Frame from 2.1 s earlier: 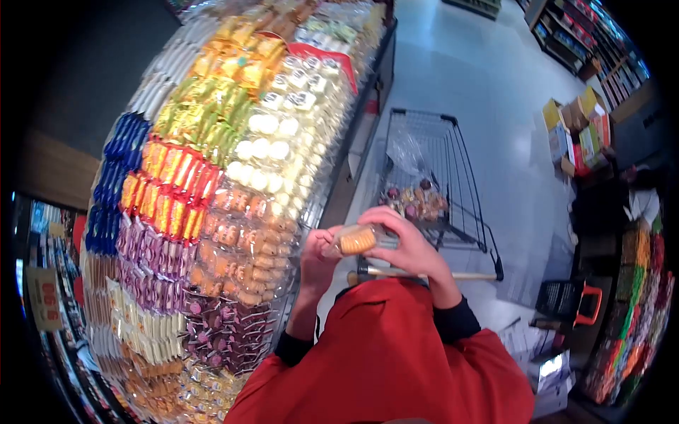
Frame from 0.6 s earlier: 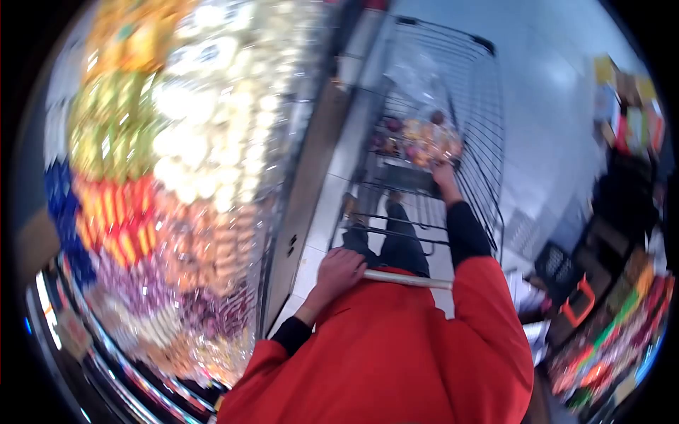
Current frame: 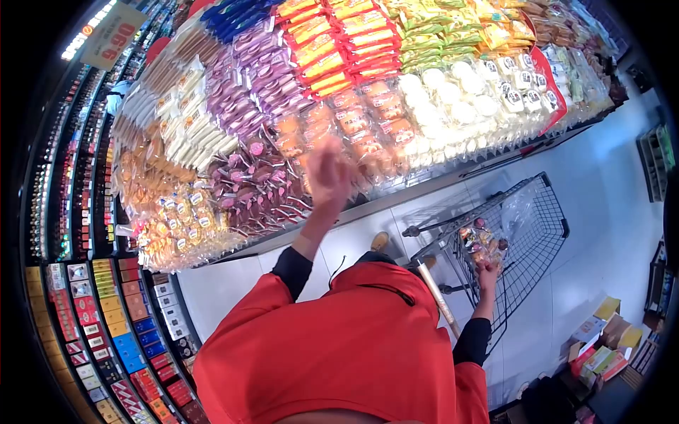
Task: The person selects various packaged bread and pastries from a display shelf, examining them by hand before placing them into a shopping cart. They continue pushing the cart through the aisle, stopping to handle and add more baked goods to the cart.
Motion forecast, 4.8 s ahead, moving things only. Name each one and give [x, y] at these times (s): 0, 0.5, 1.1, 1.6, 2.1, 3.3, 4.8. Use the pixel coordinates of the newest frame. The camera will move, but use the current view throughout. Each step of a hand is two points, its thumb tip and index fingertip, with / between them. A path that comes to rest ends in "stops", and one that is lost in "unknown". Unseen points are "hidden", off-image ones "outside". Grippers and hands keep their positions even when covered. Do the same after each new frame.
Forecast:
wire shopping cart: [496, 242] [496, 242] [496, 242] [496, 242] [496, 242] [522, 254] [538, 252]
wrapped golden bun: [289, 145] [318, 141] [429, 227] [461, 237] [451, 235] [502, 264] [512, 257]
wrapped round white cake: [426, 119] [426, 119] [426, 119] [426, 119] [426, 119] [426, 119] [414, 113]
left hand: [349, 163]/[344, 147] [329, 154]/[318, 129] [424, 244]/[424, 188] [432, 248]/[443, 204] [432, 245]/[438, 212] [439, 280]/[445, 270] [429, 128]/[428, 104]
right hand: [479, 262]/[478, 261] [455, 237]/[456, 228] [438, 242]/[450, 216] [473, 246]/[473, 228] [450, 256]/[469, 230] [493, 269]/[498, 276] [487, 260]/[491, 258]

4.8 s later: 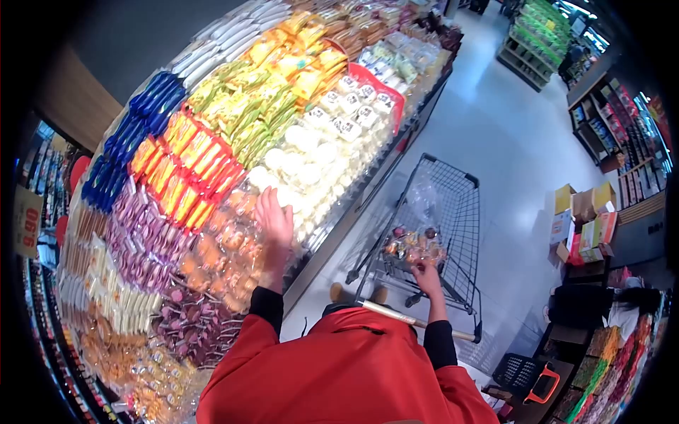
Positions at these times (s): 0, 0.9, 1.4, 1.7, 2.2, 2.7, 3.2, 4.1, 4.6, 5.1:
wire shopping cart: [426, 238] [426, 238] [426, 238] [426, 238] [426, 238] [426, 238] [426, 238] [426, 238] [444, 214] [440, 205]
wrapped round white cake: [272, 201] [357, 252] [384, 260] [387, 265] [384, 276] [387, 274] [387, 268] [361, 266] [428, 229] [407, 216]
left hand: [289, 207]/[276, 189] [354, 270]/[353, 244] [365, 276]/[365, 250] [375, 283]/[372, 260] [373, 284]/[364, 248] [378, 285]/[371, 261] [374, 287]/[363, 256] [347, 281]/[348, 262] [391, 295]/[390, 283] [389, 291]/[389, 280]
right hand: [413, 268]/[416, 263] [368, 257]/[365, 245] [400, 273]/[401, 254] [403, 277]/[406, 260] [401, 288]/[402, 266] [396, 287]/[402, 263] [401, 270]/[401, 264] [365, 278]/[371, 259] [427, 233]/[432, 237] [404, 218]/[411, 225]

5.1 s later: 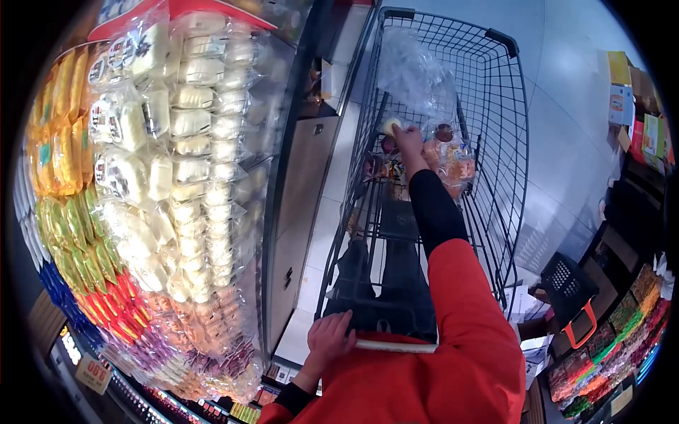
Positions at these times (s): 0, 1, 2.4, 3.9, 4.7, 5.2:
wire shopping cart: [430, 159] [445, 168] stops
wrapped round white cake: [151, 275] [156, 267] [244, 388] [256, 410] [275, 399] [274, 381]
left hand: [351, 328]/[350, 310] [160, 309]/[126, 308] outside outside outside outside/[236, 419]
right hand: [392, 126]/[408, 129] [370, 265]/[373, 253] outside outside outside outside

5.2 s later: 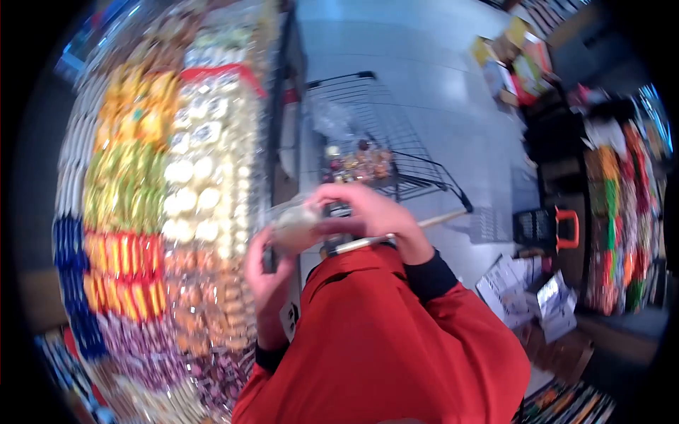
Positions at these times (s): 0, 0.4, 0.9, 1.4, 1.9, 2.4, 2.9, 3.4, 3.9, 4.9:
wrapped round white cake: [298, 228] [315, 223] [328, 211] [334, 186] [338, 166] [334, 162] [329, 171] [326, 191] [311, 208] [307, 235]
left hand: [291, 252]/[271, 226] [303, 246]/[280, 217] [316, 229]/[302, 207] [325, 203]/[313, 186] [334, 188]/[321, 172] [332, 182]/[319, 169] [326, 190]/[314, 177] [320, 210]/[308, 193] [304, 230]/[293, 210] [301, 250]/[291, 226]
right hand: [318, 233]/[310, 210] [332, 220]/[334, 212] [349, 223]/[342, 196] [350, 196]/[339, 168] [348, 164]/[342, 156] [346, 160]/[337, 153] [341, 169]/[337, 163] [339, 193]/[334, 183] [325, 213]/[319, 201] [316, 238]/[313, 225]

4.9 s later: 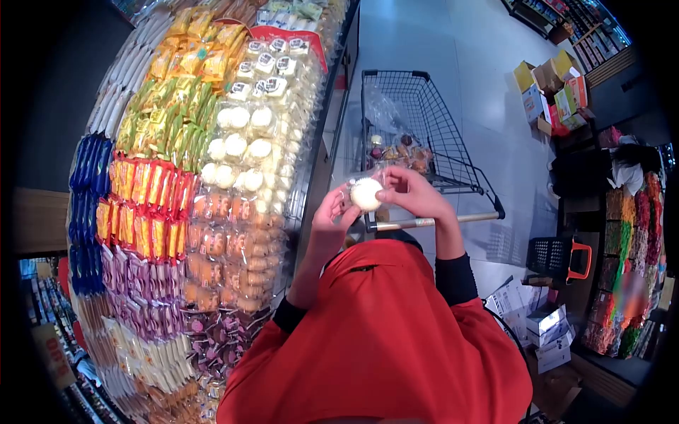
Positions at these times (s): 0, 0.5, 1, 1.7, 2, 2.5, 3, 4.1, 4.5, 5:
wrapped round white cake: [367, 194] [331, 183] [232, 247] [316, 296] [363, 326] [364, 360] [361, 352] [441, 310] [497, 280] [511, 304]
left hand: [357, 207]/[349, 184] [342, 208]/[331, 184] [291, 227]/[267, 216] [332, 263]/[299, 259] [356, 278]/[323, 273] [355, 297]/[323, 288] [367, 305]/[338, 298] [375, 291]/[353, 280] [410, 276]/[391, 256] [422, 280]/[410, 255]
right hand: [378, 196]/[375, 185] [362, 199]/[354, 169] [296, 216]/[273, 199] [331, 243]/[314, 232] [360, 259]/[339, 249] [361, 279]/[341, 265] [366, 280]/[341, 276] [393, 278]/[369, 263] [437, 267]/[419, 245] [452, 275]/[435, 249]

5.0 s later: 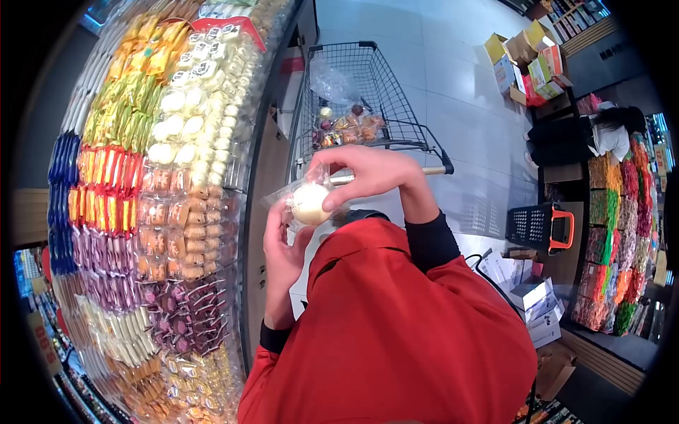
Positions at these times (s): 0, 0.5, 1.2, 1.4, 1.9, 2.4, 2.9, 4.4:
wire shopping cart: [359, 117] [359, 117] [350, 108] [348, 104] [348, 95] [359, 77] [361, 76] [337, 53]
wrapped round white cake: [311, 204] [265, 190] [350, 85] [342, 86] [346, 69] [346, 69] [346, 69] hidden
left hand: [312, 223]/[293, 196] [292, 218]/[269, 196] [343, 174]/[335, 157] [346, 167]/[336, 152] [346, 155]/[341, 145] [347, 130]/[341, 131] [340, 117]/[333, 121] [282, 238]/[283, 238]
right hand: [329, 211]/[314, 184] [301, 208]/[287, 184] [354, 104]/[364, 108] [347, 106]/[358, 107] [342, 108]/[349, 104] [363, 104]/[367, 99] [374, 96]/[380, 94] [372, 84]/[373, 81]

